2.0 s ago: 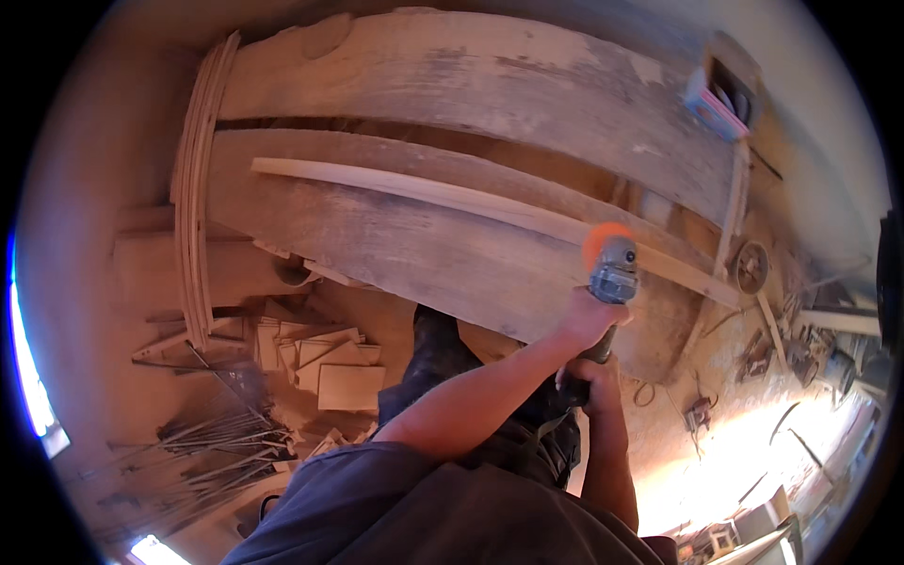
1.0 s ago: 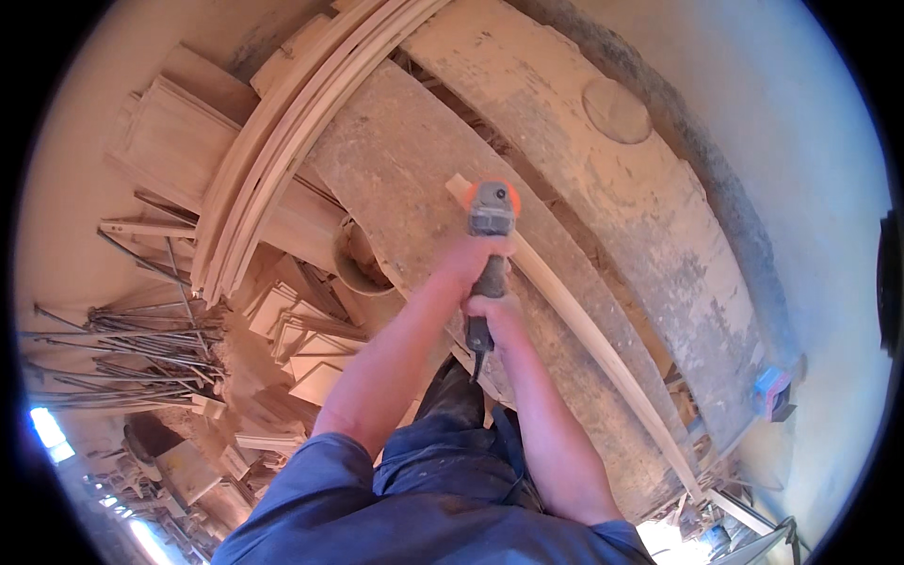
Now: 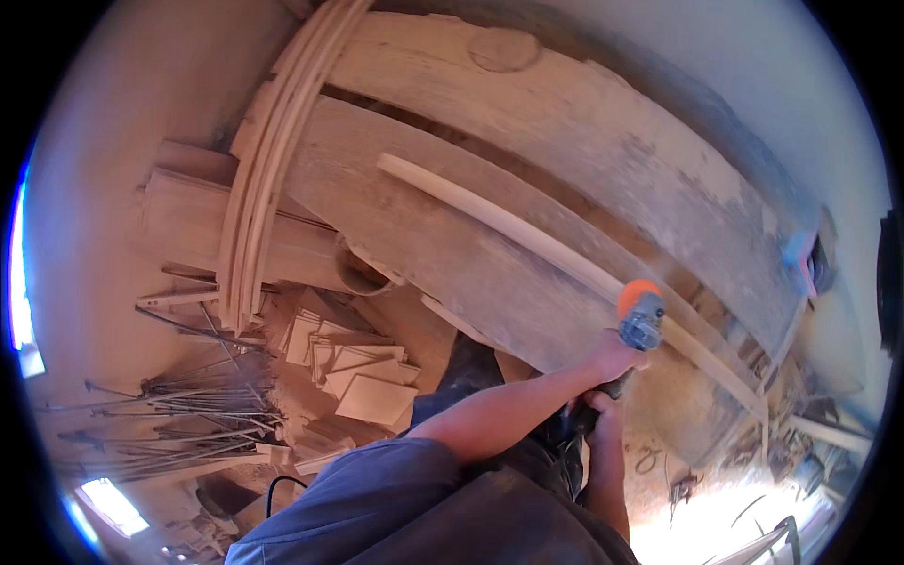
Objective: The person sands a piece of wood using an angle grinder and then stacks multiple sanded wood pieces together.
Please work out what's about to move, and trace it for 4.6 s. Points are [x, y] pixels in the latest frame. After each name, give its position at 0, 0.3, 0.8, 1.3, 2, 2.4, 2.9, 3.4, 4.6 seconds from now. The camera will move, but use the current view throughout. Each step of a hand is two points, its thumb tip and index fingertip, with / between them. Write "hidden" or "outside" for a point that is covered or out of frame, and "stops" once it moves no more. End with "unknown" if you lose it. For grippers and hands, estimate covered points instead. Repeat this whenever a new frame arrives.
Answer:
angle grinder with orange disc: [629, 343] [458, 239] [358, 195] [511, 292] [550, 478] [642, 408] [667, 324] [666, 380] [666, 380]
long grooved wooden rail: [586, 271] [586, 271] [586, 271] [586, 271] [555, 244] [539, 269] [468, 240] [410, 176] [316, 151]
left hand: [644, 360]/[633, 355] [496, 250]/[495, 254] [363, 185]/[395, 191] [495, 292]/[508, 271] [513, 237]/[516, 225] [421, 322]/[430, 314] [366, 346]/[388, 340] [355, 242]/[352, 234] [262, 277]/[258, 273]
right hand: [588, 393]/[581, 388] [458, 308]/[460, 305] [382, 254]/[384, 259] [498, 364]/[489, 333] [517, 475]/[519, 461] [597, 408]/[613, 406] [621, 349]/[655, 349] [587, 354]/[623, 347] [477, 335]/[494, 320]

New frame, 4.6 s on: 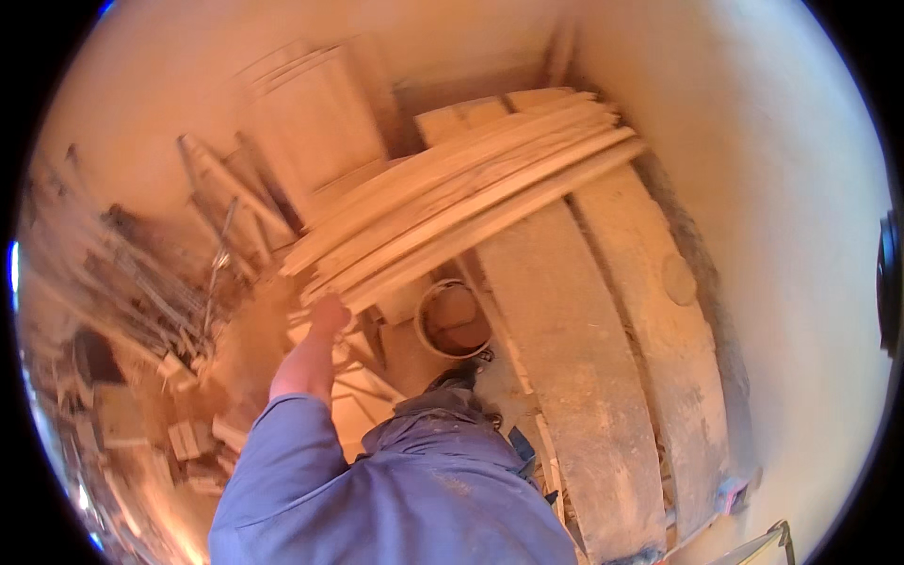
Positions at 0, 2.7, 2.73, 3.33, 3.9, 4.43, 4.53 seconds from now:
long grooved wooden rail: [487, 226] [509, 279] [510, 279] [546, 263] stops
grooved wooden rail with mortises: hidden [445, 225] [445, 225] [464, 222] [513, 224] stops
left hand: [348, 308]/[341, 295] [359, 335]/[369, 340] [357, 337]/[368, 344] [315, 302]/[322, 303] [335, 325]/[343, 330] [355, 343]/[347, 336] [359, 341]/[349, 335]
right hand: [539, 489]/[550, 480] [472, 267]/[481, 257] [473, 271]/[483, 261] [454, 228]/[449, 210] [470, 237]/[474, 231] [482, 240]/[486, 233] [483, 239]/[486, 232]

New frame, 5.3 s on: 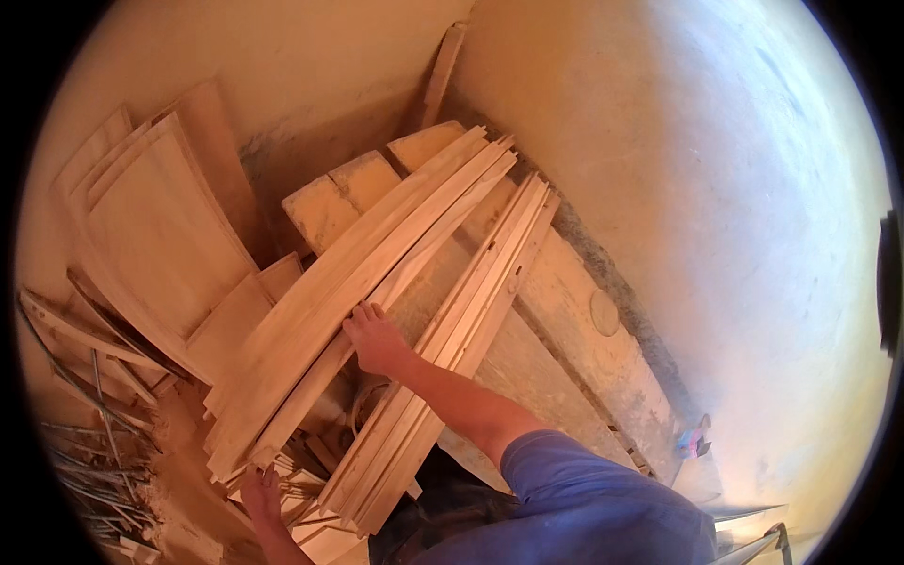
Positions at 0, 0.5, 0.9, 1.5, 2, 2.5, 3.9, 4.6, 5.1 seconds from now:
wavy-grained wooden rail: [379, 301] [399, 310] [416, 314] [419, 317] [416, 323] [416, 328] [427, 321] hidden hidden
smooth wooden rail: [346, 290] [346, 290] [346, 290] [346, 290] [346, 290] [346, 290] [396, 311] [441, 324] [407, 372]
left hand: [247, 466]/[256, 462] [281, 484]/[285, 484] [310, 491]/[295, 485] [309, 502]/[291, 495] [308, 504]/[298, 498] [313, 505]/[308, 499] [255, 477]/[248, 475] [314, 497]/[302, 489] [326, 508]/[322, 502]
right hand: [364, 344]/[352, 324] [384, 349]/[372, 335] [403, 356]/[391, 339] [395, 360]/[384, 348] [382, 362]/[381, 363] [382, 359]/[379, 361] [373, 315]/[369, 317] [445, 330]/[454, 301] [439, 339]/[418, 327]

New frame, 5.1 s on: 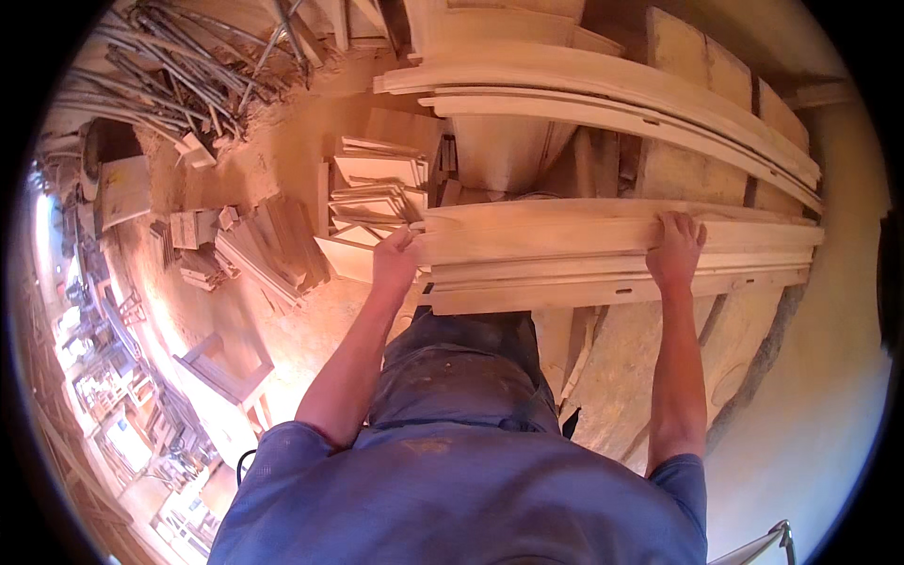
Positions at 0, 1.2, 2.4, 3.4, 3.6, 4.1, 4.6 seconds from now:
smooth wooden rail: [614, 233] [671, 197] hidden hidden hidden hidden hidden
narrow wooden rail with tenon: hidden hidden [679, 320] [617, 329] [633, 335] [673, 335] [673, 335]
left hand: [421, 243]/[423, 235] [422, 196]/[413, 175] [429, 263]/[420, 241] [437, 275]/[427, 256] [425, 256]/[426, 247] [417, 194]/[401, 184] [415, 104]/[415, 105]
right hand: [663, 246]/[663, 218] [630, 215]/[633, 201] [624, 309]/[639, 300] [575, 322]/[576, 314] [566, 339]/[569, 331] [630, 260]/[630, 257] [650, 273]/[667, 264]

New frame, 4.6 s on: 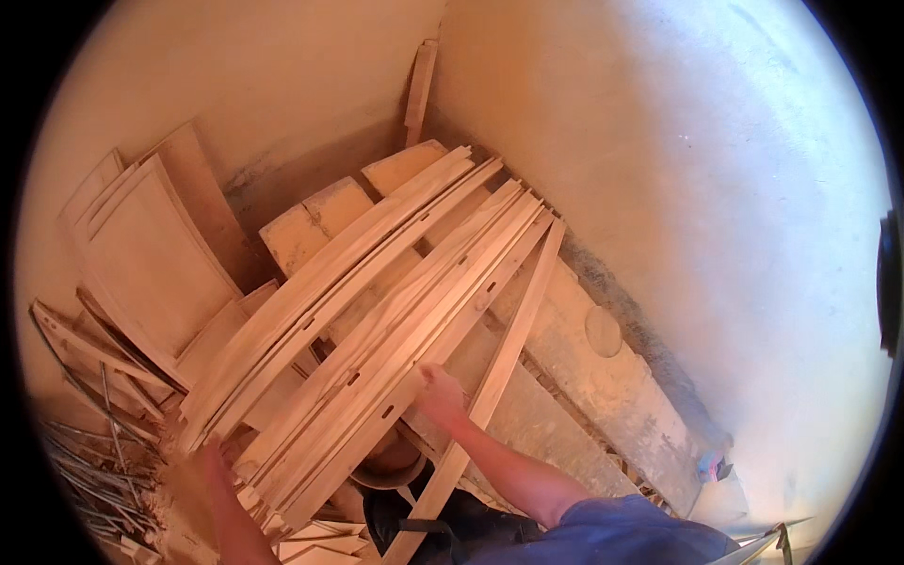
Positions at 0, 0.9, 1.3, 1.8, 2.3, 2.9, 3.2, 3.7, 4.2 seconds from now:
slotted wooden rail: [336, 301] [359, 313] [322, 343] [374, 309] [352, 319] [354, 297] [342, 297] [483, 380] [489, 392]
left hand: [213, 439]/[216, 438] [218, 462]/[218, 462] [231, 496]/[226, 489] [265, 448]/[250, 434] [231, 469]/[223, 455] [197, 448]/[205, 455] [182, 468]/[176, 467] [326, 541]/[304, 527] [395, 551]/[383, 524]
right hand: [418, 387]/[423, 366] [325, 335]/[320, 316] [331, 323]/[326, 311] [391, 295]/[390, 280] [345, 325]/[345, 312] [350, 329]/[340, 314] [350, 318]/[337, 306] [446, 441]/[429, 426] [463, 405]/[488, 392]

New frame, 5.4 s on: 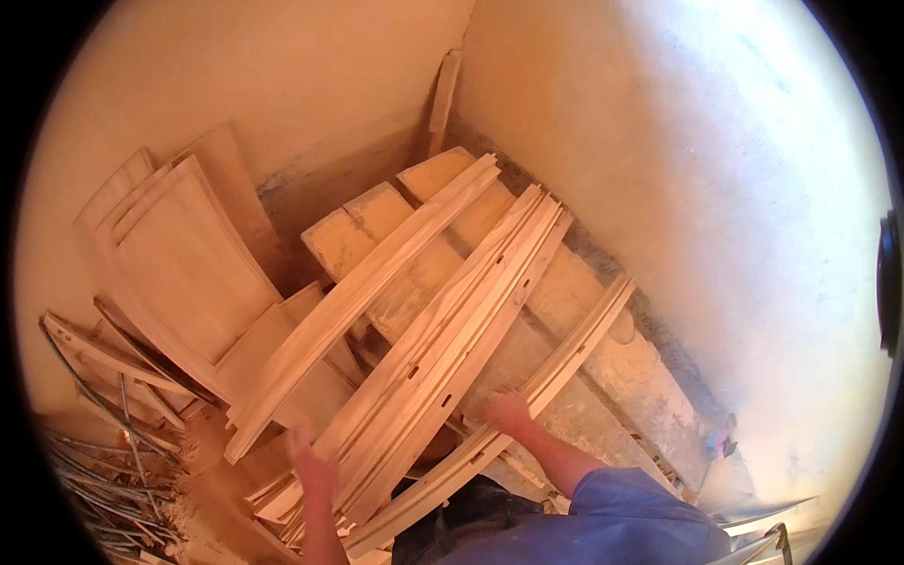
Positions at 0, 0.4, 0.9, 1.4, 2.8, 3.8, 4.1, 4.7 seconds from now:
slotted wooden rail: [516, 410] [520, 367] stops
pale grooved wooden rail: [356, 299] [355, 303] [400, 299] [409, 312] [403, 325] [408, 315] stops
plain pale wooden rail: [343, 290] [343, 290] [343, 290] [343, 290] [343, 290] [380, 275] [378, 286] [397, 299]
left hand: [332, 448]/[303, 424] [271, 413]/[264, 391] [323, 409]/[315, 387] [275, 476]/[277, 470] [293, 481]/[278, 470] [264, 426]/[258, 405] [263, 444]/[251, 417] [266, 458]/[246, 444]
right hand: [486, 412]/[491, 411] [391, 396]/[389, 383] [353, 346]/[348, 327] [379, 346]/[376, 333] [349, 370]/[361, 358] [345, 323]/[343, 311] [344, 317]/[347, 313] [363, 332]/[360, 317]

